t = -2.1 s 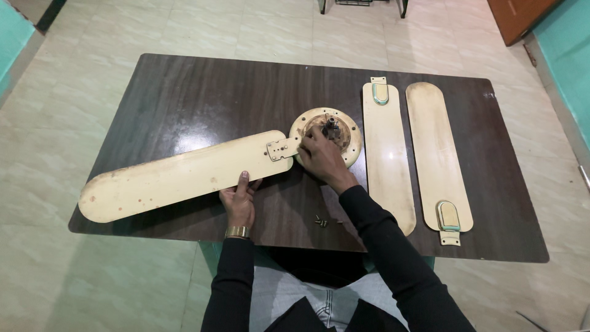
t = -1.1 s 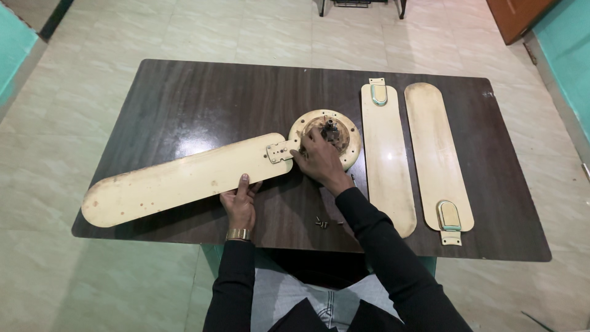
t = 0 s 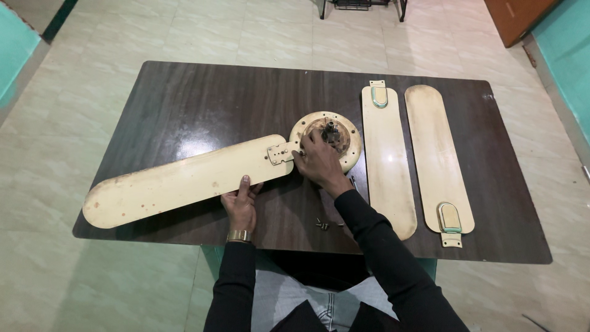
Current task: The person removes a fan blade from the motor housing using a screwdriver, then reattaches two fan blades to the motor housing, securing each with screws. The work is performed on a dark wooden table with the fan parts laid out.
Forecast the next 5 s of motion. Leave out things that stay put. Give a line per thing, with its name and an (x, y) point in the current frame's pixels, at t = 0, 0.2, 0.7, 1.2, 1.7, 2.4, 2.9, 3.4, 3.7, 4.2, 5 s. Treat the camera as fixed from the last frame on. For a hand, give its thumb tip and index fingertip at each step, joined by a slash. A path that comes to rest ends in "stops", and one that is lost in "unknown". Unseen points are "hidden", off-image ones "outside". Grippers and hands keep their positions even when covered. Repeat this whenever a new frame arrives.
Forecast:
small metal screw: (340, 225) (340, 225) (337, 228) (329, 185) (292, 138) hidden hidden hidden hidden hidden hidden
right hand: (295, 153)/(302, 143) (294, 152)/(302, 145) (339, 228)/(340, 219) (332, 191)/(333, 187) (300, 137)/(292, 135) (288, 141)/(295, 134) stops

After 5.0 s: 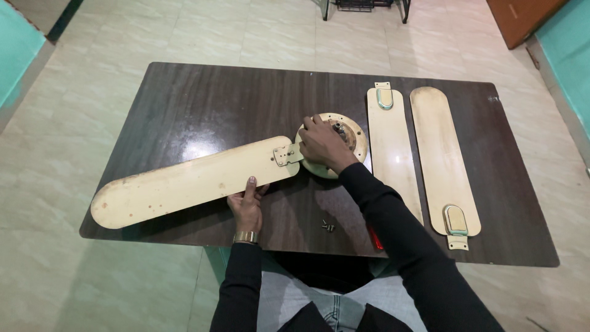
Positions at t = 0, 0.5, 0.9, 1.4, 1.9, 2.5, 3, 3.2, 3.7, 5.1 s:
cream fan blade with rust spots: (195, 182) (197, 184) (205, 183) (206, 179) (206, 179) (206, 179) (206, 179) (206, 179) (205, 174) (197, 166)
red-handled screwdriver: (372, 230) (372, 230) (372, 218) (375, 219) (400, 195) (321, 126) (311, 126) (309, 123) (305, 125) (305, 133)
left hand: (253, 179)/(250, 179) (250, 180)/(244, 171) (247, 183)/(244, 174) (252, 186)/(261, 192) (294, 184)/(294, 166) (290, 182)/(293, 165) (288, 184)/(293, 166) (279, 180)/(278, 160) (270, 182)/(271, 162) (264, 172)/(247, 165)
right hand: (300, 144)/(305, 138) (377, 183)/(380, 181) (368, 234)/(380, 219) (376, 233)/(382, 222) (408, 192)/(428, 181) (326, 123)/(336, 101) (310, 125)/(321, 102) (303, 126)/(316, 105) (302, 129)/(312, 107) (305, 132)/(305, 112)

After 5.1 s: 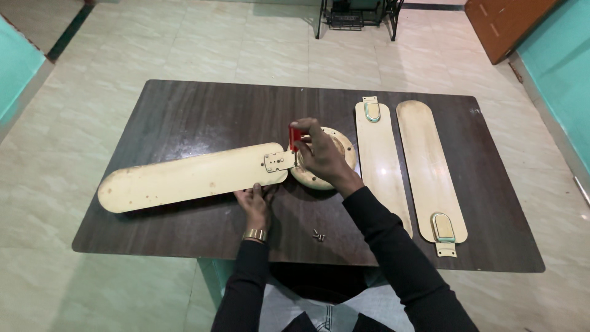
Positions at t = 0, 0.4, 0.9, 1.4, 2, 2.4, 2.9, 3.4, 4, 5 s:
red-handled screwdriver: (295, 144) (295, 141) (295, 143) (301, 144) (293, 138) (297, 140) (294, 138) (295, 141) (301, 126) (295, 126)
right hand: (296, 144)/(296, 125) (293, 144)/(295, 124) (296, 144)/(298, 125) (298, 142)/(305, 120) (289, 141)/(295, 122) (286, 141)/(294, 122) (286, 142)/(294, 122) (294, 141)/(301, 124) (304, 120)/(310, 105) (290, 125)/(299, 104)

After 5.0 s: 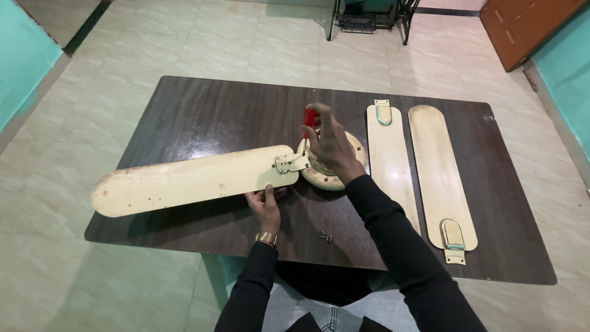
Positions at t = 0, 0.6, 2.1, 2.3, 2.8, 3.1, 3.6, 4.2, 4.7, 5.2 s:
red-handled screwdriver: (308, 127) (307, 127) (310, 129) (311, 128) (313, 128) (306, 133) (314, 128) (311, 130) (313, 127) (371, 174)
right hand: (303, 126)/(313, 105) (303, 130)/(313, 107) (301, 133)/(314, 114) (298, 130)/(313, 113) (305, 131)/(317, 112) (306, 131)/(310, 114) (310, 130)/(319, 109) (308, 127)/(314, 108) (304, 124)/(316, 110) (368, 181)/(398, 169)

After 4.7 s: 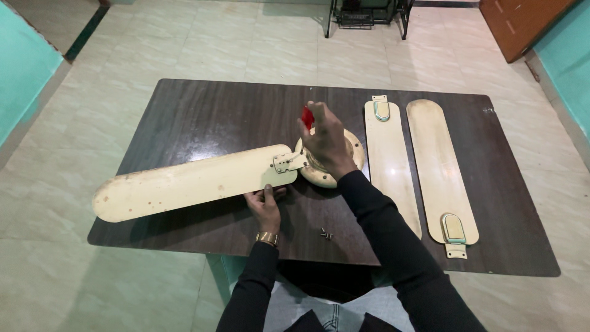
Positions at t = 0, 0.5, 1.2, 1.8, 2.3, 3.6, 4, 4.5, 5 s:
cream fan blade with rust spots: (195, 183) (194, 187) (196, 185) (260, 84) (343, 68) (325, 68) (328, 66) (328, 65) (326, 76)
red-handled screwdriver: (307, 124) (364, 166) (352, 225) stops
left hand: (268, 184)/(253, 177) (265, 186)/(253, 181) (265, 185)/(251, 178) (294, 153)/(284, 144) (293, 153)/(288, 144) (296, 148)/(294, 139) stops
right hand: (298, 120)/(309, 106) (364, 175)/(393, 162) (359, 228)/(370, 221) (345, 169)/(356, 151) (347, 161)/(353, 150) (350, 151)/(349, 144) (351, 151)/(350, 144) stops

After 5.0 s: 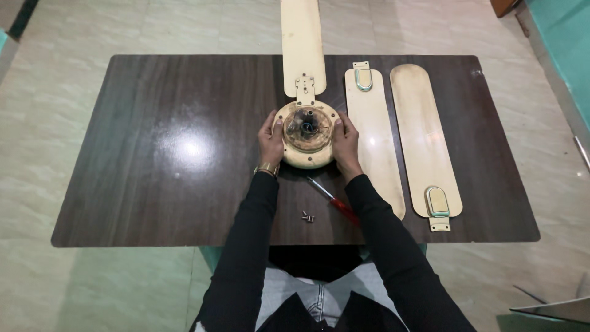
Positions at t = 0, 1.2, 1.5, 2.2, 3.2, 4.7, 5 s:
cream fan blade with chrome-trimmed bracket: (425, 139) (433, 136) (448, 100) (332, 175) (319, 181) (298, 176) (298, 187)
left hand: (280, 120)/(277, 110) (268, 167)/(259, 156) (266, 178)/(259, 166) (229, 175)/(246, 167) (229, 193)/(231, 179) (208, 191)/(216, 173) (202, 190)/(223, 178)
right hand: (337, 120)/(336, 112) (432, 192)/(455, 191) (445, 172)/(465, 164) (430, 194)/(424, 179) (448, 184)/(438, 172) (434, 184)/(429, 165) (433, 180)/(428, 174)

